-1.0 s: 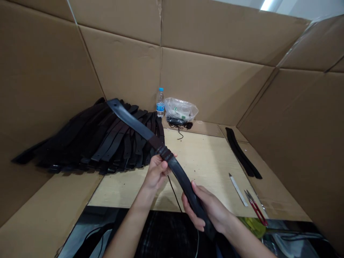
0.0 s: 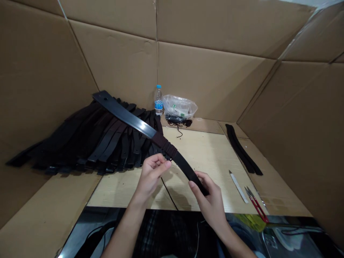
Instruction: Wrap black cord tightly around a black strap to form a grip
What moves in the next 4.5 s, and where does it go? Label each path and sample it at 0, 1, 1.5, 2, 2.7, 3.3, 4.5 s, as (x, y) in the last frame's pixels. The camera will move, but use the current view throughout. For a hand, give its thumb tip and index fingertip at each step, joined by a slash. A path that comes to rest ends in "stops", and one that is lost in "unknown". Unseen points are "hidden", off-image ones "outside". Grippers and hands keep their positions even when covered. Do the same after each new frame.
curved black strap: (167, 147) (151, 156) (159, 158) (159, 158) (165, 162) (175, 156) (176, 160)
black wrapping cord: (168, 149) (158, 163) (159, 161) (162, 162) (168, 167) (174, 164) (176, 160)
left hand: (174, 162)/(165, 169) (172, 173)/(169, 168) (177, 171)/(175, 168) (178, 173)/(178, 165) (180, 178)/(173, 175) (183, 179)/(175, 179) (187, 173)/(176, 181)
right hand: (189, 181)/(190, 176) (180, 193)/(178, 207) (178, 192)/(177, 209) (180, 186)/(173, 206) (182, 194)/(171, 206) (177, 190)/(171, 206) (178, 189)/(170, 200)

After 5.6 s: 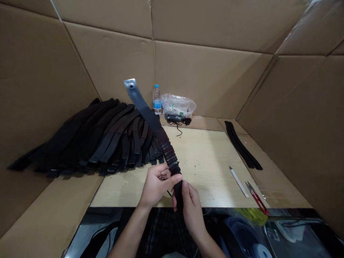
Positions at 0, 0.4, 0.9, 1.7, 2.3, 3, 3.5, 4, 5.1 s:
curved black strap: (169, 153) (167, 146) (165, 155) (169, 156) (173, 156) (156, 160) (156, 152) (151, 142) (173, 161)
black wrapping cord: (170, 157) (168, 159) (167, 160) (171, 162) (173, 161) (154, 151) (157, 152) (154, 153) (173, 164)
left hand: (184, 175)/(173, 179) (186, 178)/(171, 181) (184, 177)/(174, 175) (182, 180)/(168, 182) (184, 189)/(173, 187) (155, 162)/(164, 163) (160, 163)/(165, 158) (160, 173)/(159, 166) (172, 184)/(172, 175)
right hand: (182, 181)/(172, 198) (174, 186)/(169, 193) (177, 186)/(170, 202) (181, 185)/(170, 200) (176, 187)/(169, 202) (170, 201)/(165, 218) (178, 192)/(169, 199) (178, 194)/(171, 207) (177, 198)/(175, 220)

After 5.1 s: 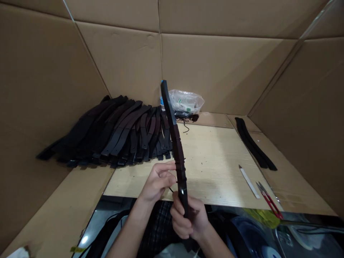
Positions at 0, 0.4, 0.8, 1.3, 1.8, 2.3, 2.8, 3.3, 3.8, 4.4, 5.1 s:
curved black strap: (178, 156) (171, 150) (174, 146) (176, 162) (172, 155) (173, 166) (158, 152) (166, 156) (166, 144) stops
black wrapping cord: (179, 159) (174, 157) (174, 156) (177, 164) (173, 160) (172, 163) (160, 157) (167, 159) (167, 151) (169, 154) (170, 153)
left hand: (178, 179)/(178, 170) (180, 177)/(179, 168) (176, 174)/(168, 162) (179, 177)/(179, 175) (179, 183)/(182, 177) (178, 176)/(174, 167) (174, 178)/(170, 166) (177, 170)/(168, 162) (178, 172)/(172, 161) (181, 183)/(181, 162) (180, 179)/(174, 164)
right hand: (182, 192)/(180, 214) (181, 191)/(170, 211) (179, 189)/(172, 198) (185, 189)/(188, 220) (178, 186)/(170, 213) (180, 191)/(163, 198) (172, 198)/(162, 197) (179, 185)/(170, 193) (175, 187)/(168, 195) (178, 190)/(169, 210) (181, 193)/(172, 199)

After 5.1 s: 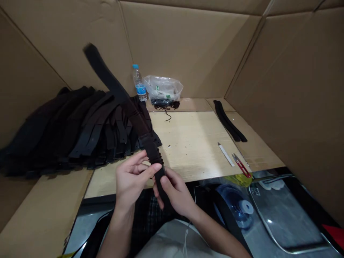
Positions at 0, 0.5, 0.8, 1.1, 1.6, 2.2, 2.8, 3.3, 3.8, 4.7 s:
curved black strap: (144, 133) (142, 122) (152, 143) (132, 126) (146, 133) (132, 116) (141, 116) (147, 124) (132, 117) (142, 120)
black wrapping cord: (148, 141) (145, 137) (153, 147) (143, 142) (148, 137) (140, 132) (150, 132) (153, 137) (144, 135) (148, 132)
left hand: (161, 164)/(154, 151) (163, 165)/(155, 152) (167, 166)/(158, 153) (160, 172)/(160, 151) (167, 176)/(160, 154) (168, 164)/(158, 155) (172, 168)/(167, 149) (168, 179)/(171, 155) (167, 169)/(163, 151) (169, 163)/(169, 147)
right hand: (162, 177)/(156, 184) (164, 172)/(155, 181) (167, 168)/(154, 187) (164, 173)/(154, 191) (168, 170)/(156, 194) (166, 176)/(158, 184) (167, 172)/(159, 189) (167, 170)/(162, 202) (168, 169)/(159, 191) (167, 165)/(159, 179)

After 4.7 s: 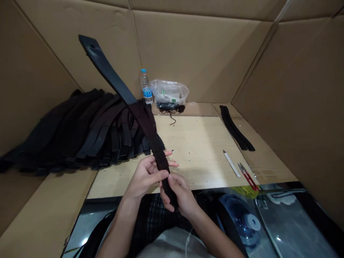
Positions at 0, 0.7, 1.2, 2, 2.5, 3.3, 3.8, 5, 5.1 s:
curved black strap: (146, 125) (140, 137) (134, 141) (129, 138) (147, 139) (154, 151) (158, 154) (145, 145) (143, 147)
black wrapping cord: (152, 138) (141, 140) (134, 141) (130, 139) (147, 138) (151, 148) (154, 150) (156, 151) (154, 153)
left hand: (171, 171)/(172, 153) (155, 154)/(154, 133) (151, 160)/(152, 133) (147, 164)/(155, 150) (162, 165)/(162, 146) (169, 173)/(169, 153) (170, 165)/(169, 147) (151, 146)/(150, 147) (160, 150)/(160, 148)
right hand: (169, 174)/(160, 187) (167, 179)/(159, 193) (165, 180)/(163, 194) (167, 180)/(162, 197) (172, 169)/(167, 184) (179, 169)/(169, 190) (183, 174)/(173, 193) (173, 164)/(177, 177) (171, 164)/(174, 176)

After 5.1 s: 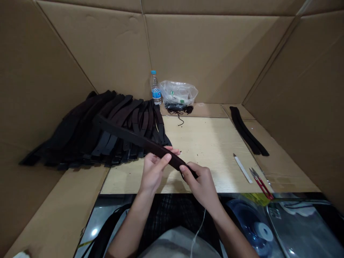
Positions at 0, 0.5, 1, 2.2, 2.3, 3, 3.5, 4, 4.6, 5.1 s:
curved black strap: (154, 148) (153, 148) (156, 146) (155, 155) (154, 158) (158, 147) stops
black wrapping cord: (165, 155) (165, 155) (168, 154) (165, 160) (164, 163) (171, 156) (169, 155) stops
left hand: (171, 152)/(170, 149) (168, 149)/(168, 151) (177, 154)/(175, 152) (180, 174)/(177, 162) (179, 174)/(175, 163) (159, 153)/(161, 146) (164, 147)/(164, 145) (168, 149)/(164, 146) (167, 148)/(166, 143) (167, 149)/(164, 145)
right hand: (181, 166)/(183, 178) (180, 168)/(185, 182) (182, 167)/(180, 177) (180, 172)/(183, 177) (179, 173)/(183, 178) (183, 167)/(187, 180) (179, 168)/(181, 184) (178, 169)/(179, 183) (178, 167)/(178, 183) (177, 169)/(179, 186)

